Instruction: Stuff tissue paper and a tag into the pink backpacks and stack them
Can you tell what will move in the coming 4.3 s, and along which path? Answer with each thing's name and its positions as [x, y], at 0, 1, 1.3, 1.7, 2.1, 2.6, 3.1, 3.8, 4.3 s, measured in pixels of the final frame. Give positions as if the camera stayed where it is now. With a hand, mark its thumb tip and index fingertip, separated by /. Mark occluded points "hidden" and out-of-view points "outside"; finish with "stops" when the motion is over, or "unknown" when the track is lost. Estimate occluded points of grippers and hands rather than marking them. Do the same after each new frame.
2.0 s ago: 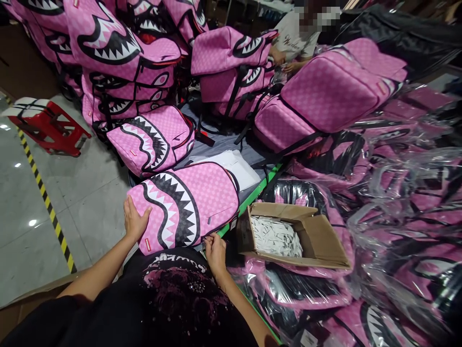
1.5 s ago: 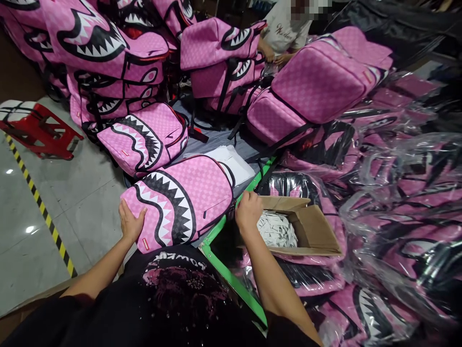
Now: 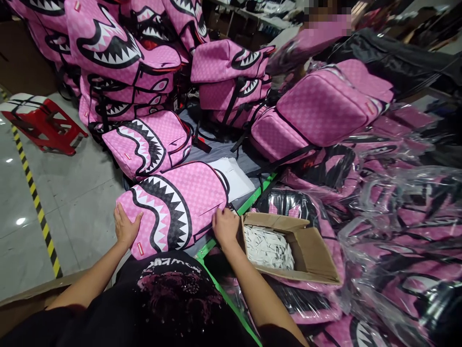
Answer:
pink shark-mouth backpack: [175, 207] [171, 200] [159, 201] [181, 213] [162, 213] [153, 198] [160, 193] [155, 204] [161, 191]
left hand: [141, 214]/[116, 204] [129, 201]/[122, 193] [175, 248]/[149, 178] [117, 217]/[127, 195] [156, 170]/[154, 178] [168, 151]/[165, 155] [174, 138]/[163, 154] [146, 176]/[150, 186] [162, 181]/[171, 173]
right hand: [214, 218]/[216, 216] [216, 224]/[205, 225] [147, 201]/[156, 219] [210, 142]/[216, 150] [199, 157]/[204, 163] [211, 165]/[208, 169] [183, 195]/[190, 207] [173, 207]/[173, 214] [178, 197]/[177, 210]

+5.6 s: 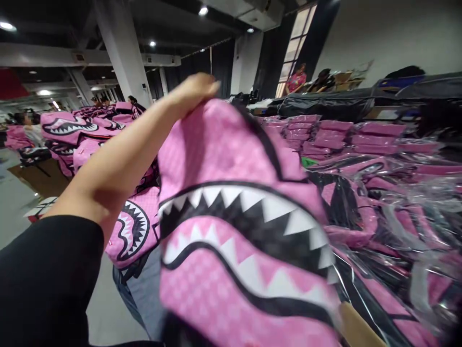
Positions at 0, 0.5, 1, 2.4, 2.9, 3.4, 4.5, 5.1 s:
pink shark-mouth backpack: [135, 227] [137, 219] [139, 224] [146, 249] [151, 248] [152, 247] [153, 244] [156, 249]
small white tag: hidden hidden hidden hidden hidden [287, 333] [272, 331] [223, 258]

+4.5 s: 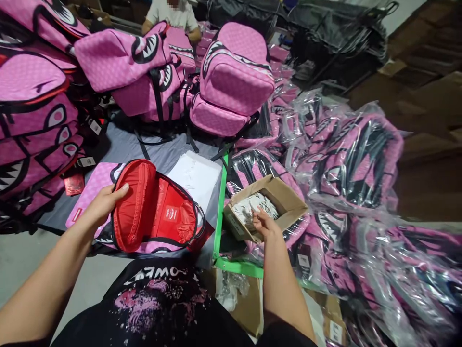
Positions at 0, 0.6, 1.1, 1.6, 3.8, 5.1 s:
pink shark-mouth backpack: [137, 207] [142, 208] [111, 218] [119, 208] [108, 189] [115, 191]
small white tag: [257, 211] [222, 186] hidden hidden hidden hidden
left hand: [132, 187]/[133, 189] [139, 183]/[138, 187] [99, 189]/[105, 191] [87, 180]/[95, 185] [87, 167]/[88, 174] [91, 168]/[96, 176]
right hand: [252, 211]/[257, 209] [223, 190]/[223, 189] [145, 198]/[143, 196] [142, 188]/[145, 187] [212, 198]/[218, 200] [208, 189]/[206, 190]

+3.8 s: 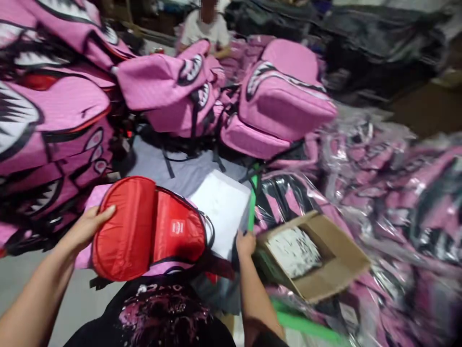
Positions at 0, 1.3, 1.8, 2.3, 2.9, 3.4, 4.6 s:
pink shark-mouth backpack: [144, 231] [149, 230] [140, 233] [128, 238] [118, 234] [108, 234] [118, 232]
white tissue paper sheet: [220, 210] [221, 208] [227, 211] [235, 214] [195, 219] [187, 237] [194, 224]
right hand: [244, 231]/[250, 233] [240, 220]/[237, 220] unknown

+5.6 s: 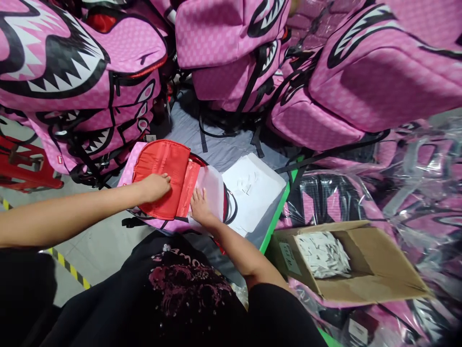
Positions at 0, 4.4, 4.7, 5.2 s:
left hand: [167, 187]/[174, 189] [183, 210]/[183, 209] [189, 208]/[187, 211] [209, 221]/[213, 219]
right hand: [189, 214]/[191, 195] [225, 206]/[226, 207] [223, 205]/[229, 207] [223, 204]/[230, 208]

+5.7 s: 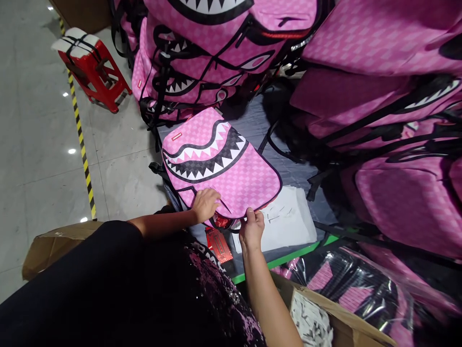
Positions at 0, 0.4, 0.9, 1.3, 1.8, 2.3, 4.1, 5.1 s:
pink shark-mouth backpack: [220, 167] [219, 169] [219, 172] [212, 166] [208, 167] [208, 165] [206, 124] [191, 61]
left hand: [219, 201]/[219, 201] [187, 183]/[187, 170] [185, 145]/[180, 124] [182, 143]/[180, 124] [181, 143]/[181, 126] [180, 142]/[181, 122] [216, 19]/[230, 41] outside/[251, 18]
right hand: [250, 208]/[252, 217] [229, 209]/[241, 201] [188, 192]/[189, 192] [186, 183]/[188, 189] [189, 183]/[189, 188] [213, 217]/[211, 213] [281, 95]/[278, 111] [216, 59]/[218, 79]

